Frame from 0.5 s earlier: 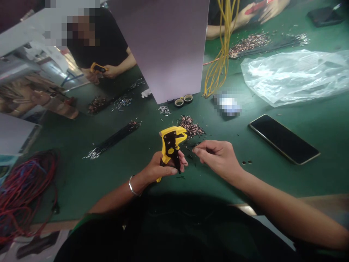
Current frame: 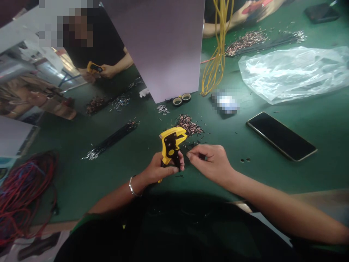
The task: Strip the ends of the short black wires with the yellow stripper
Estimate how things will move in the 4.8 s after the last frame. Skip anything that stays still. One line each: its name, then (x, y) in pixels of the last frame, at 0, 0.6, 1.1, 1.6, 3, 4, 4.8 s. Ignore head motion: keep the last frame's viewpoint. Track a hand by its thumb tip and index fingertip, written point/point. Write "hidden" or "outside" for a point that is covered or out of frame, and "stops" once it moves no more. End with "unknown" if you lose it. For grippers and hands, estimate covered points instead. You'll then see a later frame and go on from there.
short black wire: (188, 153) (188, 154) (188, 154) (188, 155) (192, 146) stops
left hand: (180, 171)/(182, 158) (181, 168)/(180, 161) (183, 167)/(179, 165) (183, 166)/(174, 166) (171, 180)/(180, 169) (173, 179)/(179, 171) (176, 178)/(176, 173)
right hand: (192, 154)/(192, 166) (192, 155)/(195, 166) (190, 157)/(196, 168) (190, 156)/(192, 166) (196, 147)/(193, 152) stops

